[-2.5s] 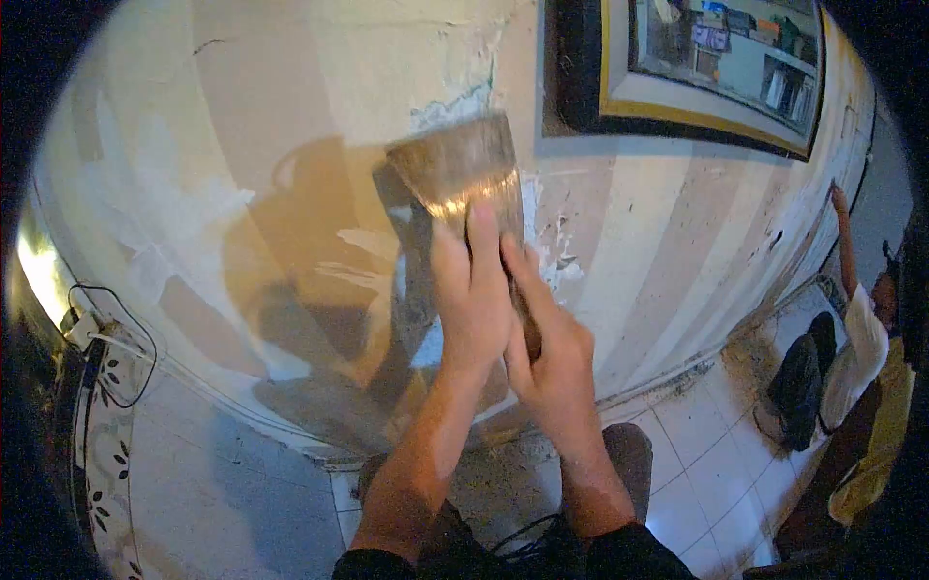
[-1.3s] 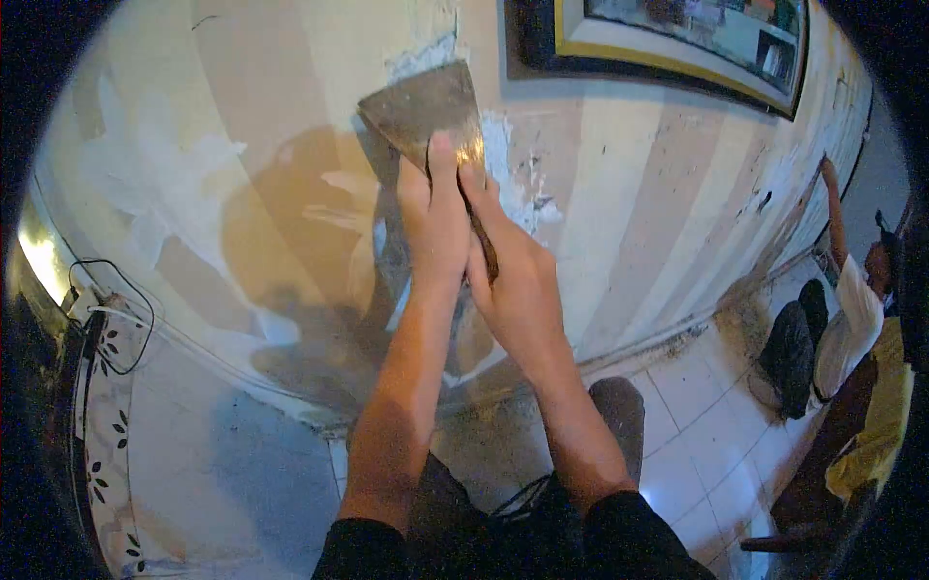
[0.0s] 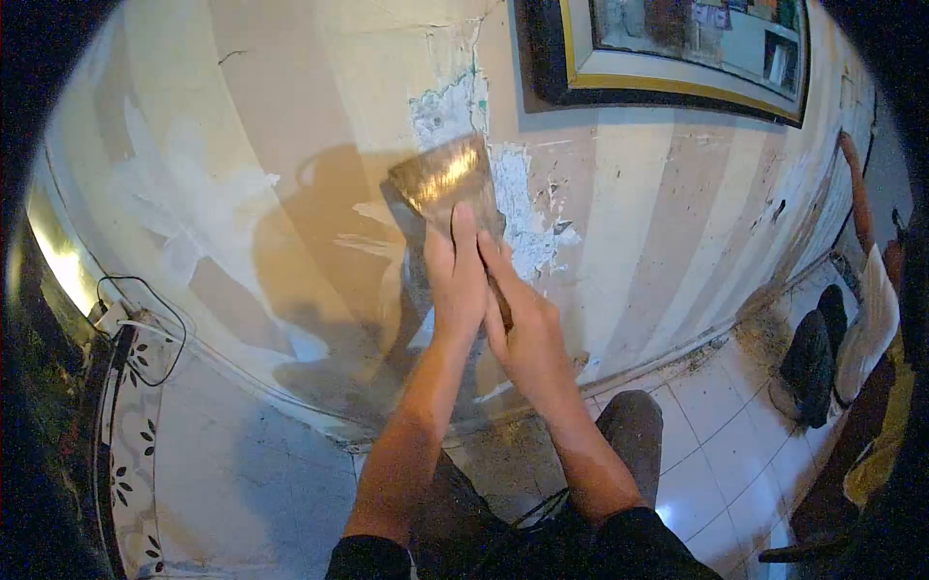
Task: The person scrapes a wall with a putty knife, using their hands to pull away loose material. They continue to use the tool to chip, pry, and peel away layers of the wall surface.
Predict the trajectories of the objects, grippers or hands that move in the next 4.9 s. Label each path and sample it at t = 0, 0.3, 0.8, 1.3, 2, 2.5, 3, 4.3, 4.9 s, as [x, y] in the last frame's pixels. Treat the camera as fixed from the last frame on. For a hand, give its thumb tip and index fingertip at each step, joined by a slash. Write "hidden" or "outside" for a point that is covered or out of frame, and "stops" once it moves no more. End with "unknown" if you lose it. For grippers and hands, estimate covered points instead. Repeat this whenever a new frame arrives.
metal putty knife: [457, 207] [453, 202] [461, 200] [461, 188] [469, 221] [466, 220] [466, 212] [462, 198] [463, 183]
left hand: [459, 203]/[473, 208] [457, 206]/[466, 209] [466, 201]/[475, 202] [457, 189]/[472, 195] [470, 218]/[479, 226] [468, 219]/[475, 219] [471, 209]/[477, 213] [464, 185]/[482, 204] [463, 175]/[482, 193]
right hand: [489, 296]/[491, 237] [488, 295]/[493, 238] [493, 295]/[496, 238] [498, 289]/[495, 232] [492, 307]/[498, 255] [491, 306]/[496, 250] [496, 305]/[501, 246] [490, 284]/[491, 224] [487, 279]/[491, 214]

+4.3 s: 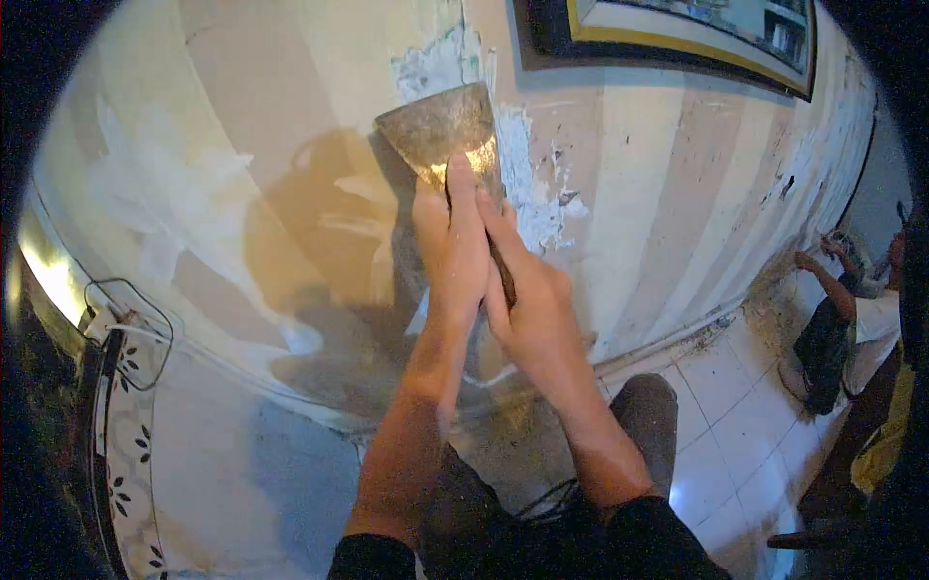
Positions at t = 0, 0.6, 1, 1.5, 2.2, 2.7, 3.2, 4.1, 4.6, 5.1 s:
metal putty knife: [456, 164] [455, 146] [457, 140] [460, 139] [587, 378] [553, 400] [546, 394] [542, 396] [571, 299] [556, 221]
left hand: [457, 148]/[478, 170] [455, 137]/[478, 157] [460, 137]/[484, 149] [466, 118]/[489, 139] [497, 397]/[499, 392] [516, 430]/[516, 418] [527, 422]/[531, 415] [492, 217]/[513, 169] [516, 293]/[560, 237] [552, 212]/[572, 195]
right hand: [490, 261]/[490, 192] [488, 255]/[490, 179] [501, 252]/[497, 178] [512, 236]/[502, 165] [609, 416]/[614, 383] [578, 428]/[578, 410] [578, 431]/[576, 424] [567, 430]/[565, 401] [586, 345]/[588, 312] [575, 262]/[575, 240]

